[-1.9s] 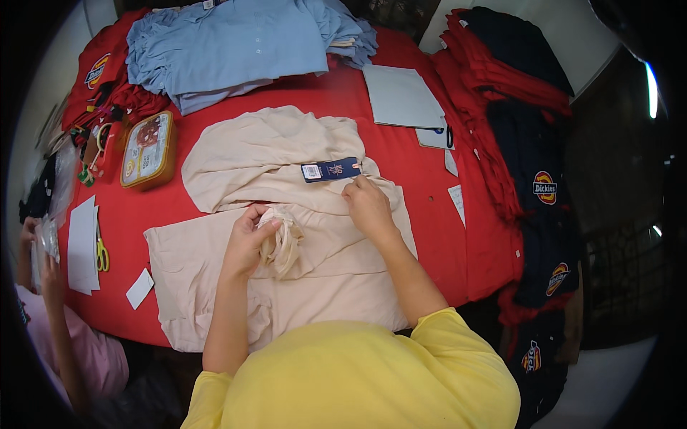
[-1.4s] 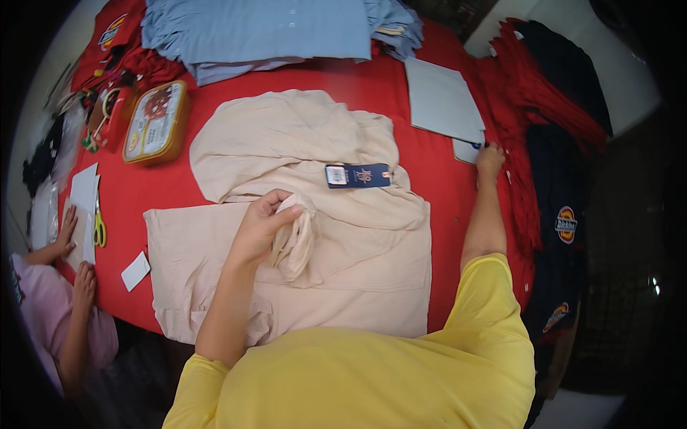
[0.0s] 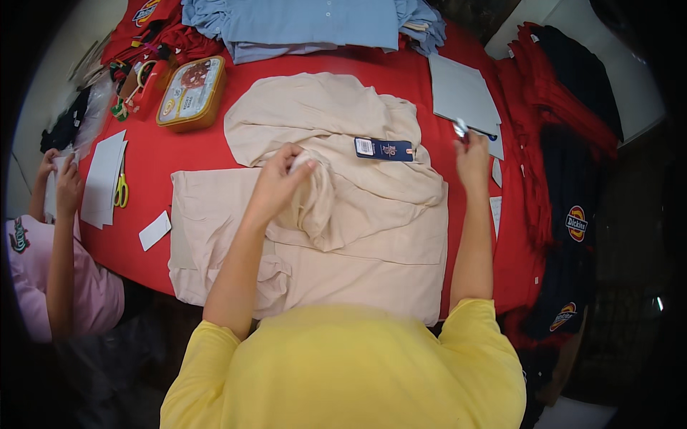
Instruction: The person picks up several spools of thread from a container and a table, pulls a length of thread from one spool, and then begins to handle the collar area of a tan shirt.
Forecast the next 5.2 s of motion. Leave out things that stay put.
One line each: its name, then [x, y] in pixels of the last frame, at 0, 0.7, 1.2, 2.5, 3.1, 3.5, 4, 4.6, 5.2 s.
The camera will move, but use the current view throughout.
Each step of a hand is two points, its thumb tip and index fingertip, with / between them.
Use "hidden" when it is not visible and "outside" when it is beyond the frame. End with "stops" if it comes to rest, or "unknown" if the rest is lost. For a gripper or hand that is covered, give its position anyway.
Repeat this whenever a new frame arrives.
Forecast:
tan shirt with blue hang tag: [327, 150] [327, 152] [328, 164] [311, 164] [320, 164] [319, 163] [324, 160] [332, 159] [334, 162]
small black thread snips: [462, 131] [499, 176] stops
needle with tan thread: hidden hidden [522, 220] hidden hidden hidden [345, 202] [354, 212] [361, 220]
left hand: [319, 165]/[316, 162] [300, 189]/[299, 178] [285, 170]/[298, 158] [285, 208]/[309, 213] [298, 221]/[306, 204] [271, 211]/[313, 206] [306, 211]/[310, 192] [319, 210]/[337, 206] [333, 214]/[344, 207]
right hand: [450, 149]/[457, 139] [405, 195]/[402, 188] [599, 189]/[596, 170] [314, 222]/[305, 204] [326, 224]/[327, 217] [337, 216]/[336, 211] [356, 209]/[351, 200] [341, 250]/[341, 239] [360, 225]/[364, 225]

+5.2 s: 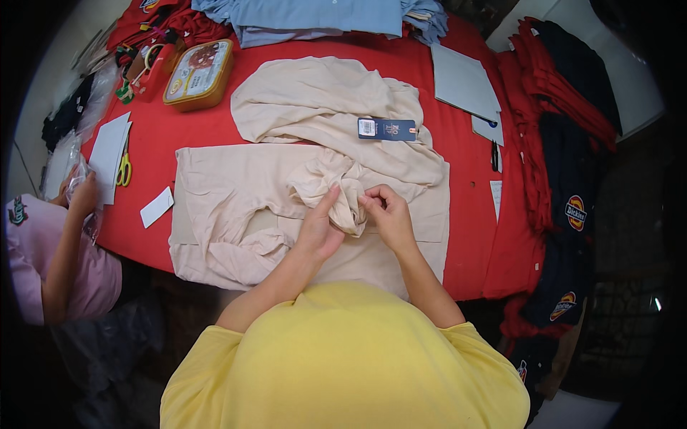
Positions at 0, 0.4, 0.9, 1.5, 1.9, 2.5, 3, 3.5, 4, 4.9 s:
needle with tan thread: [362, 194] [363, 190] [363, 197] [358, 179] stops
left hand: [334, 187]/[345, 182] [339, 187]/[342, 178] [350, 187]/[348, 177] [344, 169]/[342, 163] [346, 174]/[343, 166] stops
right hand: [361, 199]/[364, 199] [369, 192]/[372, 190] [375, 198]/[372, 192] [361, 182]/[362, 180] stops

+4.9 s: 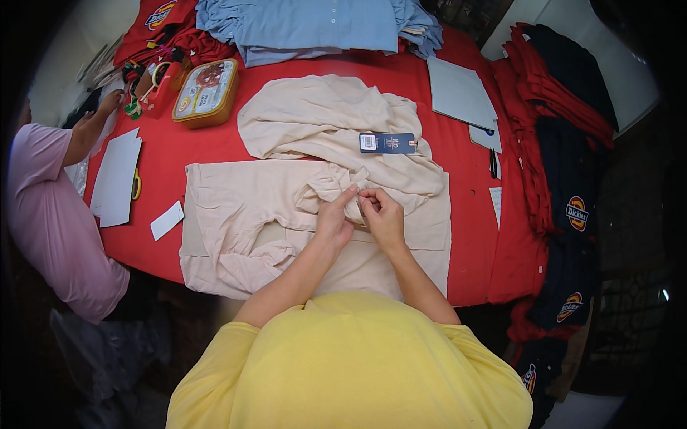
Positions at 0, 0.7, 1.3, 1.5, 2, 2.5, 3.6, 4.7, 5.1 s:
needle with tan thread: [359, 194] [359, 194] [359, 193] [359, 193] [363, 192] [366, 187] [400, 95] [425, 92] [427, 96]
right hand: [363, 199]/[361, 196] [363, 198]/[362, 198] [363, 199]/[362, 197] [363, 198]/[362, 197] [361, 202]/[371, 183] [365, 201]/[368, 183] [411, 45]/[408, 50] [458, 7]/[452, 10] [461, 8]/[453, 11]

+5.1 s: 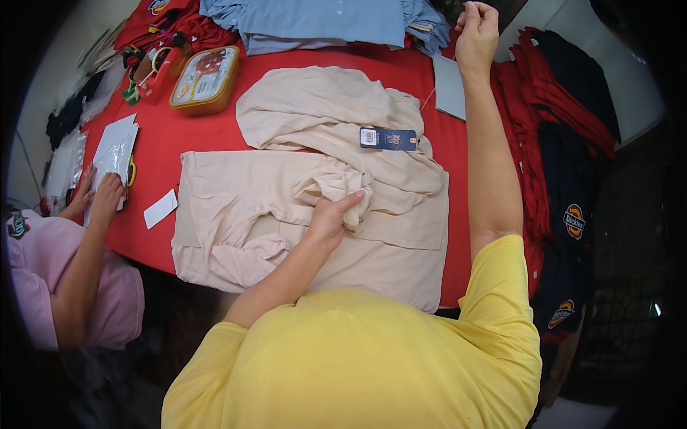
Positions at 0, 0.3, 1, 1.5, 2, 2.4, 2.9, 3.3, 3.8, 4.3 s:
needle with tan thread: [432, 93] [387, 122] [368, 199] stops
right hand: [472, 7]/[464, 9] [401, 105]/[398, 92] [372, 204]/[372, 200] stops

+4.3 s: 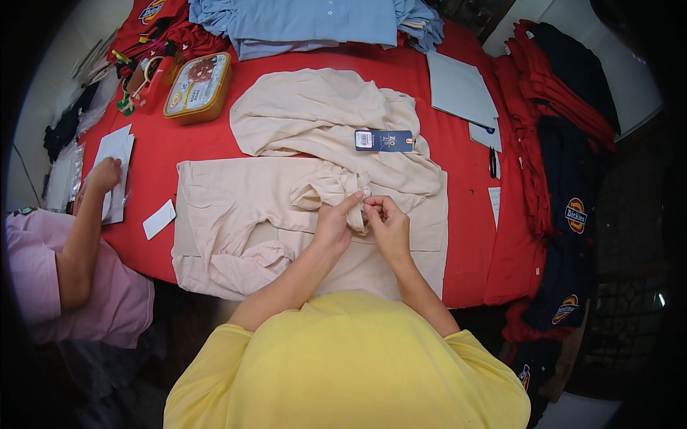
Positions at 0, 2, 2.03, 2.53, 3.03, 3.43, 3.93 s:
needle with tan thread: [365, 201] [365, 200] [365, 200] [366, 199] [367, 190] [359, 179] [376, 99]
right hand: [368, 207]/[367, 204] [368, 206]/[366, 204] [368, 206]/[366, 204] [367, 206]/[369, 200] [369, 211]/[371, 188] [360, 174]/[363, 170] outside

